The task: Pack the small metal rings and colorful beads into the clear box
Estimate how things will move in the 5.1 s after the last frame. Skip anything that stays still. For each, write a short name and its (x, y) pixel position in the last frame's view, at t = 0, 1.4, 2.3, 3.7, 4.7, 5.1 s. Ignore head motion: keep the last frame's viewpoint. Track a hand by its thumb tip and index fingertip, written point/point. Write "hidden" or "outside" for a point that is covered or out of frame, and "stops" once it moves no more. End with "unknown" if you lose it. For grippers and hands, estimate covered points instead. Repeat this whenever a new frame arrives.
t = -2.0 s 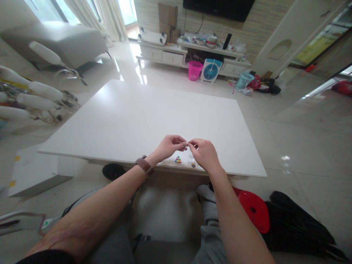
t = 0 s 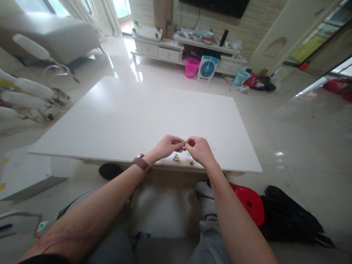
small metal ring: (185, 144) (196, 149) hidden hidden hidden hidden
left hand: (188, 145)/(187, 145) (161, 146)/(165, 144) (161, 145)/(164, 143) (162, 144)/(165, 143) (162, 146)/(162, 148) (164, 148)/(165, 149)
right hand: (186, 143)/(186, 146) (196, 151)/(196, 149) (195, 152)/(195, 153) (195, 150)/(195, 149) stops

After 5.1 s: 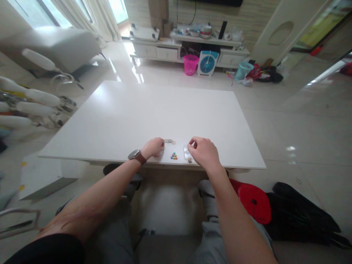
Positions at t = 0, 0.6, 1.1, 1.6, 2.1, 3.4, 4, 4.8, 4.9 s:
small metal ring: (166, 147) (172, 144) (179, 142) (178, 139) (193, 148) hidden hidden hidden hidden
left hand: (162, 147)/(163, 148) (165, 145)/(165, 147) (178, 140)/(176, 143) (172, 138)/(174, 139) (162, 137)/(165, 137) (160, 142)/(163, 142) (177, 143)/(174, 144) (181, 139)/(181, 139) (177, 137)/(177, 137)
right hand: (191, 145)/(189, 146) (187, 146)/(186, 148) (177, 141)/(176, 141) (176, 138)/(176, 139) (193, 147)/(192, 148) (172, 157)/(172, 160) (184, 147)/(182, 148) (192, 142)/(189, 141) (195, 142)/(192, 141)

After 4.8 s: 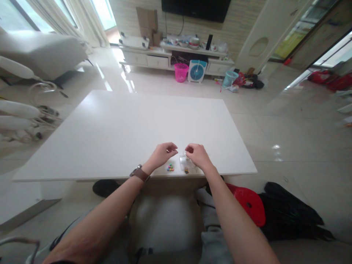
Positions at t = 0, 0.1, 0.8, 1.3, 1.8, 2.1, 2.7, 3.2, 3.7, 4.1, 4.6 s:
bunch of small metal rings: (164, 152) (164, 152) (164, 152) (164, 152) (164, 152) (164, 152) (165, 151) (165, 150) (170, 150) (181, 160) hidden
left hand: (177, 152)/(177, 152) (173, 150)/(173, 150) (156, 151)/(159, 150) (158, 153)/(162, 151) (159, 153)/(161, 154) (160, 151)/(161, 153) (161, 153)/(163, 153) (162, 151)/(164, 151) (169, 151)/(171, 152) (180, 160)/(182, 162) (184, 163)/(185, 167)
right hand: (188, 153)/(185, 153) (191, 153)/(188, 152) (190, 152)/(187, 144) (164, 189)/(163, 188) (157, 202)/(156, 201) (158, 203)/(157, 201) (159, 204)/(157, 201) (158, 202)/(156, 200) (157, 202)/(156, 201) (155, 206)/(154, 206) (156, 214)/(153, 212)

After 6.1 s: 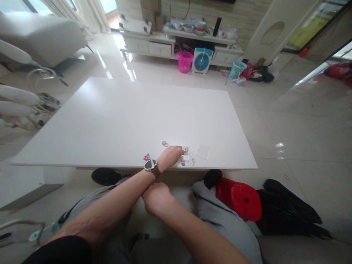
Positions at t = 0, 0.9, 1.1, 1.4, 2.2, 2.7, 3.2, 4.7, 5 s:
small gold metal ring: (167, 145) (167, 145) (167, 145) (167, 145) (167, 145) (166, 145) (166, 145) (180, 155) hidden
left hand: (178, 154)/(181, 158) (163, 144)/(166, 145) (163, 144)/(165, 145) (163, 145)/(163, 147) (181, 155)/(180, 159) (173, 149)/(176, 150) (166, 145)/(168, 144) (181, 156)/(180, 159) (180, 155)/(180, 156)

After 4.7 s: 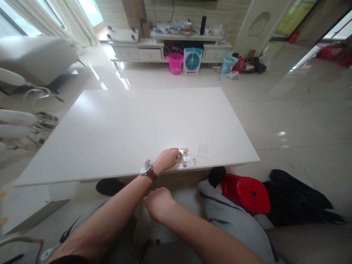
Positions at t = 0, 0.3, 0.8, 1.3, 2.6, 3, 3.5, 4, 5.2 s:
clear plastic compartment box: (185, 155) (185, 155) (185, 155) (185, 155) (185, 155) (184, 156) (157, 144) (142, 147) (135, 144)
bunch of small metal rings: (180, 158) (180, 158) (180, 158) (180, 158) (180, 158) (170, 153) (155, 147) (142, 151) (138, 149)
left hand: (181, 158)/(181, 161) (180, 157)/(181, 158) (180, 161)/(181, 162) (179, 160)/(179, 160) (175, 155)/(177, 149) (182, 160)/(186, 145) (156, 151)/(156, 133) (143, 154)/(147, 132) (138, 154)/(142, 128)
right hand: (152, 208)/(151, 208) (152, 208)/(151, 207) (152, 210)/(151, 207) (153, 208)/(151, 207) (153, 208)/(151, 208) (153, 209)/(152, 209) (152, 204)/(151, 204) (154, 146)/(153, 147) (149, 135)/(150, 138)

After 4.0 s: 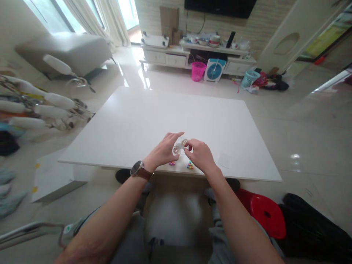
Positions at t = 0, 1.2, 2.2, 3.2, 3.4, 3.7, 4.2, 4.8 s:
right hand: (187, 148)/(185, 149) (186, 137)/(186, 140) (191, 141)/(188, 140) (193, 167)/(190, 163) (195, 164)/(192, 162) (193, 165)/(189, 161) (193, 164)/(191, 162) (196, 163)/(193, 161)

